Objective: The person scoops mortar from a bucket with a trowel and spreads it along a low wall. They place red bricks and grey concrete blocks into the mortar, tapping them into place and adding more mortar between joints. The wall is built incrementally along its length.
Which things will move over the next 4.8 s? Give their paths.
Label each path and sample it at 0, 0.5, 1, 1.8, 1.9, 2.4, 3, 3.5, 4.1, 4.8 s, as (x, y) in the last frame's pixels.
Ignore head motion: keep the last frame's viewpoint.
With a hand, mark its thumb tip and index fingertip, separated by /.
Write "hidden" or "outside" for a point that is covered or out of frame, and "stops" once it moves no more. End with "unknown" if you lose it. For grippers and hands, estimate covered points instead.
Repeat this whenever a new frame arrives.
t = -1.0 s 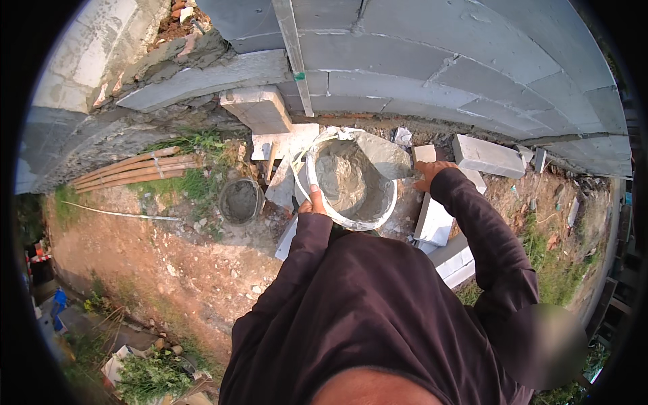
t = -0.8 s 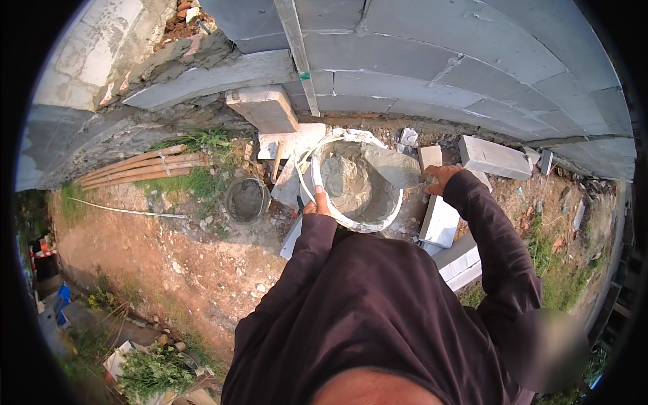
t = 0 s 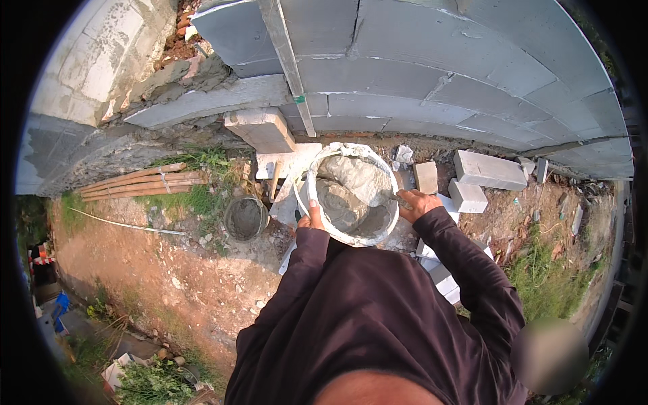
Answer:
white mortar bucket: (351, 194) (347, 190) (343, 192) (340, 197) (337, 196) (339, 193) (346, 194) (345, 189) (336, 190) (399, 175)
steel trowel with wooden handle: (367, 184) outside outside outside (492, 23) (427, 132) (361, 191) (452, 24) (513, 48) (445, 218)
left hand: (313, 206)/(322, 223) (309, 197)/(314, 221) (304, 201)/(316, 219) (303, 204)/(308, 226) (301, 206)/(306, 229) (302, 204)/(313, 220) (310, 201)/(318, 218) (306, 198)/(316, 219) (291, 196)/(301, 208) (378, 158)/(371, 173)
right hand: (402, 211)/(401, 194) (485, 35)/(481, 39) (499, 27)/(491, 32) (500, 31)/(491, 36) (500, 53)/(489, 54) (460, 169)/(461, 167) (388, 212)/(392, 202) (476, 67)/(478, 78) (533, 82)/(516, 82) (441, 243)/(437, 244)

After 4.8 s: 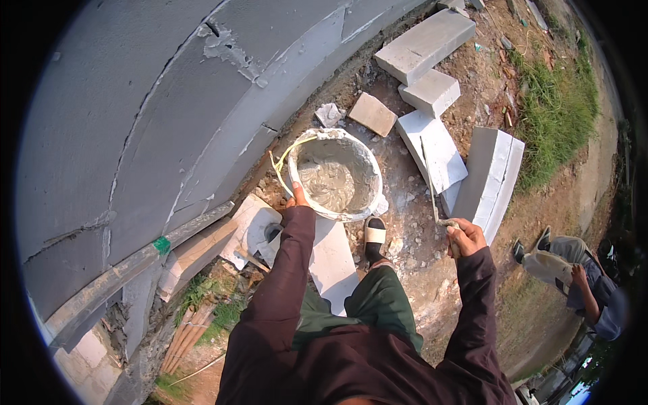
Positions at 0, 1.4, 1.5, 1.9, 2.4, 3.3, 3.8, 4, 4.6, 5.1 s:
steel trowel with wooden handle: (433, 197) (363, 177) stops
large light grey concrete block: (331, 263) (331, 263) (331, 263) (331, 263) (331, 263) (346, 265) (367, 319) (368, 346) (368, 333) (391, 317)
left hand: (296, 182)/(307, 199) (354, 376)/(360, 377) (335, 369)/(341, 372) (322, 334)/(320, 336) (356, 325)/(358, 325) (346, 319)/(348, 309) (351, 390)/(351, 373) outside/(325, 390) outside/(251, 373) (218, 393)/(221, 350)
right hand: (451, 229)/(447, 228) (414, 208)/(412, 203) (417, 214)/(421, 210) (460, 232)/(469, 226) (336, 220)/(339, 196) (331, 186)/(334, 178) (381, 217)/(387, 212) (426, 227)/(430, 223) unknown

